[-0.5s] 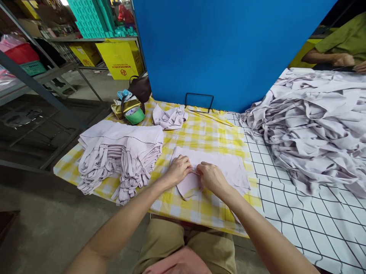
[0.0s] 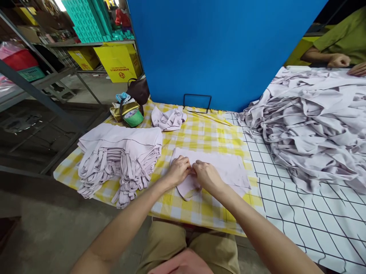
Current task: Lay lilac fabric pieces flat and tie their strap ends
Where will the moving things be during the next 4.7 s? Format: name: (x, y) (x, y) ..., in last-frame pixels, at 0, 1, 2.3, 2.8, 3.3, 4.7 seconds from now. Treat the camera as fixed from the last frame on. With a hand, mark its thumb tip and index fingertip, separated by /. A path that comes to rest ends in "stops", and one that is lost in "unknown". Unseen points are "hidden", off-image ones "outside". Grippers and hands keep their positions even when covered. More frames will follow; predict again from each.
lilac strappy fabric top: (210, 169) (210, 171) (208, 171) (168, 174) (122, 139) (123, 139)
left hand: (193, 169)/(191, 173) (185, 174)/(191, 172) (176, 155)/(177, 156) (90, 157)/(95, 153) (89, 118)/(93, 124) unknown
right hand: (199, 171)/(194, 173) (191, 237)/(184, 222) (243, 161)/(244, 165) (250, 168)/(237, 171) (154, 129)/(148, 131) (304, 110)/(294, 109)

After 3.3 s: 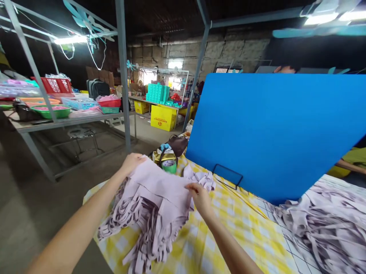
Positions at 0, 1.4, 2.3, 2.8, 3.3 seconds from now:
lilac strappy fabric top: hidden (354, 226) (229, 269) outside outside
right hand: (192, 190)/(185, 189) (363, 245)/(348, 238) outside/(246, 263) outside outside

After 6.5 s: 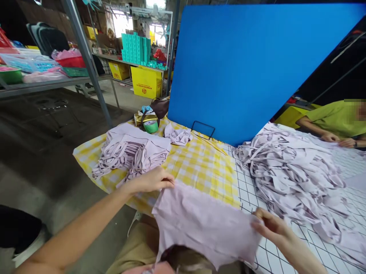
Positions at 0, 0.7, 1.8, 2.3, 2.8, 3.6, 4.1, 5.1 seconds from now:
lilac strappy fabric top: (205, 225) (201, 188) (197, 185) (198, 185) (204, 187) (205, 186) (202, 186) (200, 186)
left hand: (173, 186)/(174, 190) (177, 164)/(182, 154) (219, 221)/(225, 209) (218, 219)/(224, 209) (241, 270)/(247, 262) (235, 238)/(231, 244) (223, 233)/(219, 236) (216, 210)/(213, 212)
right hand: (253, 219)/(260, 230) (231, 182)/(229, 177) (211, 261)/(204, 270) outside (248, 261)/(232, 238) (232, 245)/(225, 265) (226, 244)/(223, 244) (224, 214)/(217, 214)

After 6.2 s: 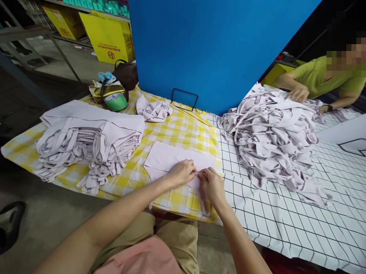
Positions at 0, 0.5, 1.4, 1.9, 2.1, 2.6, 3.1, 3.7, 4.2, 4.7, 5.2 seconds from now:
left hand: (193, 173)/(195, 175) (194, 172)/(194, 175) (195, 174)/(198, 174) (194, 177)/(204, 170) (194, 175)/(203, 166) (159, 174)/(166, 161) (160, 174)/(166, 161) (193, 197)/(192, 197) (182, 180)/(175, 188) (175, 175)/(171, 181) (166, 167)/(167, 170)
right hand: (201, 172)/(198, 176) (199, 170)/(196, 174) (209, 190)/(209, 183) (208, 229)/(208, 220) (213, 237)/(217, 227) (140, 222)/(141, 226) (186, 251)/(179, 238) (191, 187)/(183, 184) (190, 179)/(185, 171) (184, 179)/(177, 179) (180, 173)/(175, 174)

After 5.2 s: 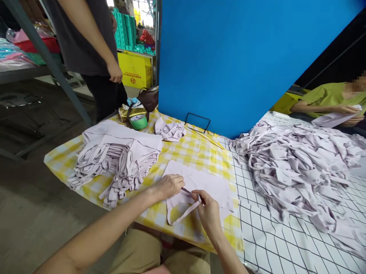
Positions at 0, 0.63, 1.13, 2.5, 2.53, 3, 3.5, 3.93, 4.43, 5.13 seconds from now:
lilac strappy fabric top: (198, 187) (197, 189) (198, 188) (198, 189) (197, 189) (197, 189) (196, 188) (199, 175) (125, 133) (124, 137)
left hand: (181, 187)/(181, 190) (185, 184)/(185, 186) (185, 184)/(183, 187) (178, 189)/(182, 192) (178, 189)/(183, 192) (189, 182)/(195, 173) (174, 165)/(173, 166) (153, 159)/(149, 163) (90, 106)/(92, 109) (106, 116)/(102, 112)
right hand: (196, 195)/(190, 196) (194, 190)/(186, 187) (194, 189)/(186, 187) (184, 256)/(177, 245) (187, 257)/(181, 248) (231, 252)/(231, 248) (227, 184)/(230, 190) (244, 183)/(247, 186) (160, 125)/(164, 124) (171, 143)/(172, 138)

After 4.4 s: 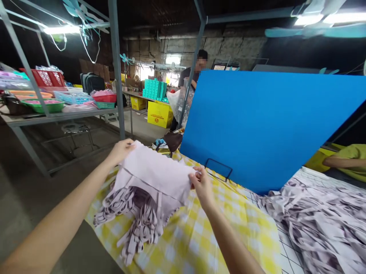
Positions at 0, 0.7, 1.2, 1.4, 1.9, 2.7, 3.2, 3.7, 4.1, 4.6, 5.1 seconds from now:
lilac strappy fabric top: hidden hidden hidden (358, 269) outside (200, 272) (203, 261) outside outside outside outside
left hand: (136, 148)/(135, 149) (143, 155)/(140, 151) unknown
right hand: (190, 173)/(192, 171) (193, 189)/(194, 183) (345, 268)/(338, 255) (357, 268)/(340, 255) (250, 243)/(248, 239) outside outside outside (223, 272)/outside outside (270, 272)/outside

